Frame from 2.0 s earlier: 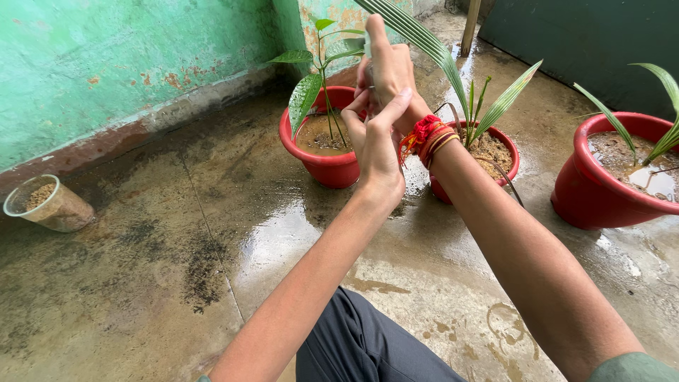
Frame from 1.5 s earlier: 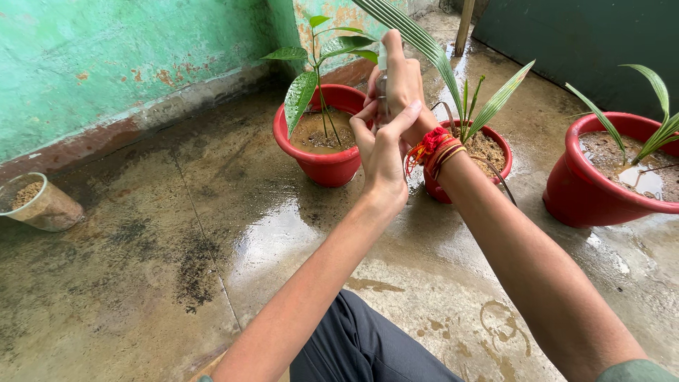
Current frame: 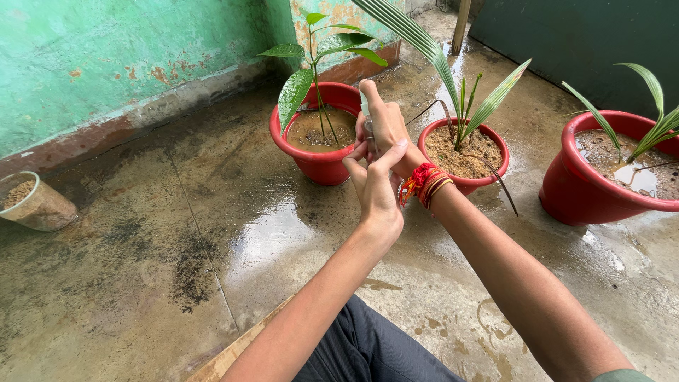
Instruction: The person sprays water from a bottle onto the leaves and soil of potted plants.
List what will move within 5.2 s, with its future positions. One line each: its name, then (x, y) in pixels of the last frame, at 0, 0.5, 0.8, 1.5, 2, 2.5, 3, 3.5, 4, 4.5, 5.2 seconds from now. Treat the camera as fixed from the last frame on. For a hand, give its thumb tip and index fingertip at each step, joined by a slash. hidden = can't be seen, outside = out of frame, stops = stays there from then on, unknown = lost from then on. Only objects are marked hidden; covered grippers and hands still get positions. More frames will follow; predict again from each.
small clear spray bottle: (369, 129) (369, 128) (368, 126) (370, 103) (386, 89) (366, 132) (360, 126) (364, 154) (365, 154) (365, 148) (358, 131)
left hand: (400, 144)/(368, 142) (401, 144)/(367, 142) (401, 143)/(368, 140) (401, 124)/(365, 118) (405, 125)/(376, 95) (384, 160)/(363, 136) (369, 155)/(355, 132) (368, 171)/(360, 152) (371, 170)/(362, 153) (372, 169)/(361, 147) (361, 160)/(354, 138)
right hand: (369, 81)/(363, 134) (371, 80)/(364, 134) (369, 79)/(363, 133) (376, 52)/(363, 109) (398, 15)/(374, 78) (366, 73)/(356, 127) (357, 61)/(349, 120) (359, 95)/(356, 146) (359, 95)/(356, 146) (364, 86)/(357, 139) (354, 66)/(349, 123)

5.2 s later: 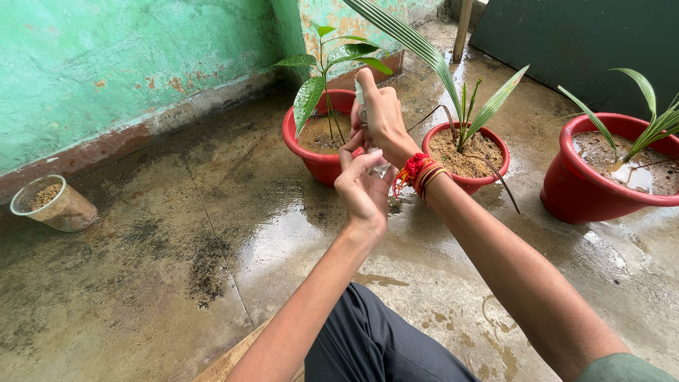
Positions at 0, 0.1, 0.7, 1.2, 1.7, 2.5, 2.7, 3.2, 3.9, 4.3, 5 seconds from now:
small clear spray bottle: (368, 129) (368, 129) (360, 127) (364, 106) (355, 101) (348, 97) (341, 96) (342, 95) (350, 106) (353, 106) (351, 100)
left hand: (372, 155)/(365, 135) (372, 156)/(363, 135) (363, 155)/(354, 133) (376, 138)/(354, 116) (374, 111)/(344, 83) (365, 100)/(300, 57) (362, 108)/(307, 49) (359, 113)/(308, 35) (367, 117)/(337, 91) (359, 122)/(338, 97) (364, 117)/(338, 97)
right hand: (365, 70)/(359, 123) (363, 71)/(357, 124) (345, 71)/(351, 124) (357, 44)/(347, 103) (343, 41)/(345, 91) (340, 38)/(335, 81) (333, 41)/(344, 75) (326, 80)/(336, 64) (345, 45)/(345, 71) (358, 40)/(332, 98) (350, 44)/(327, 88)

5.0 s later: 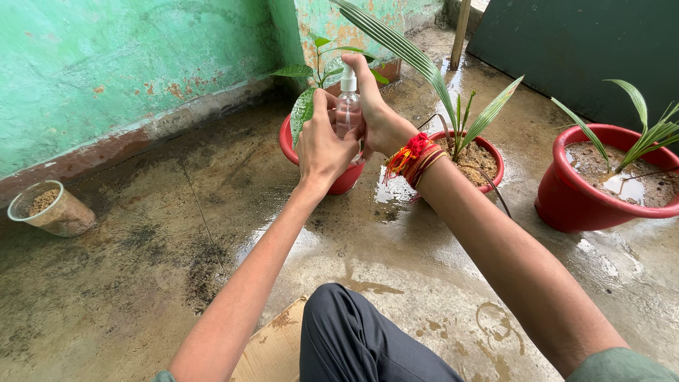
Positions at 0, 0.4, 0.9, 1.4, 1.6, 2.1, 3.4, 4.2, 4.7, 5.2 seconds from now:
small clear spray bottle: (348, 110) (347, 111) (356, 120) (368, 109) (371, 110) (375, 107) (352, 136) (358, 158) (363, 164) (364, 166)
left hand: (361, 127)/(335, 107) (361, 125)/(335, 106) (370, 135)/(345, 115) (380, 125)/(356, 102) (380, 128)/(359, 106) (386, 125)/(364, 103) (364, 152)/(340, 133) (372, 170)/(348, 153) (378, 176)/(353, 162) (378, 177)/(356, 163)
right hand: (347, 54)/(324, 98) (344, 50)/(322, 95) (353, 73)/(336, 110) (371, 58)/(352, 92) (375, 62)/(354, 99) (382, 61)/(362, 100) (347, 89)/(327, 129) (355, 116)/(341, 154) (374, 126)/(343, 161) (375, 124)/(343, 162)

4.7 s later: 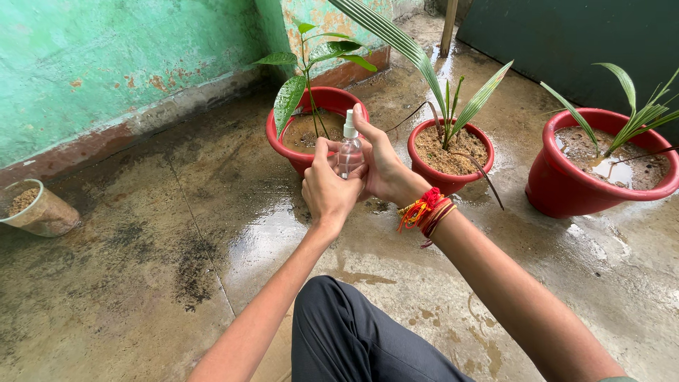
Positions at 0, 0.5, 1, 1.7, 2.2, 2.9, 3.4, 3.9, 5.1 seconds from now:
small clear spray bottle: (350, 152) (351, 154) (346, 147) (345, 130) (354, 167) (420, 188) (504, 172) (522, 152) (495, 127)
left hand: (365, 163)/(340, 150) (366, 164)/(343, 150) (360, 159)/(339, 144) (357, 141)/(334, 128) (368, 177)/(347, 163) (433, 203)/(415, 180) (488, 235)/(465, 177) (456, 274)/(453, 247) (453, 250)/(450, 232)
right hand: (360, 112)/(330, 149) (361, 110)/(330, 150) (353, 105)/(326, 138) (349, 86)/(318, 122) (360, 128)/(336, 158) (445, 159)/(404, 188) (514, 158)/(503, 163) (509, 141)/(550, 104) (481, 120)/(503, 87)

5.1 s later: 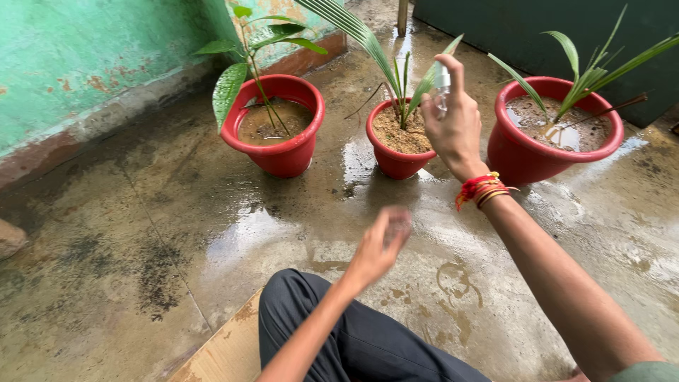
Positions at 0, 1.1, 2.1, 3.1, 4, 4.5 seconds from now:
small clear spray bottle: (441, 101) (415, 81) (420, 66) (438, 120) (484, 78) (506, 61)
left hand: (410, 229)/(408, 212) (467, 113)/(409, 62) (468, 103)/(417, 48) (485, 150)/(433, 101) (517, 123)/(480, 63) (535, 111)/(501, 48)
right hand: (428, 95)/(444, 59) (404, 93)/(416, 63) (408, 86)/(418, 61) (425, 121)/(441, 92) (463, 99)/(474, 82) (490, 109)/(478, 107)

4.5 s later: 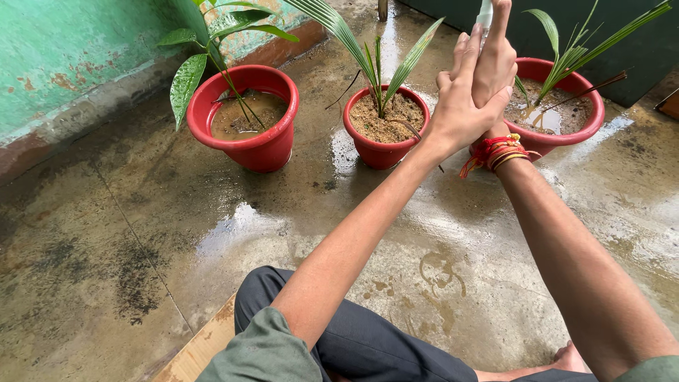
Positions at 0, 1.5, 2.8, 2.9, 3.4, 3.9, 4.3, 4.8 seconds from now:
small clear spray bottle: (480, 42) (376, 17) (385, 51) (391, 69) (412, 98) (419, 107) (420, 107) (433, 106)
left hand: (508, 95)/(471, 29) (419, 53)/outside (431, 83)/(373, 29) (437, 99)/(383, 49) (458, 129)/(404, 78) (463, 138)/(413, 87) (465, 140)/(413, 89) (477, 147)/(427, 90)
right hand: (468, 94)/(456, 92) (387, 62)/(376, 72) (381, 83)/(393, 54) (378, 82)/(393, 54) (404, 91)/(417, 47) (412, 92)/(421, 62) (413, 98)/(424, 61) (420, 108)/(442, 67)

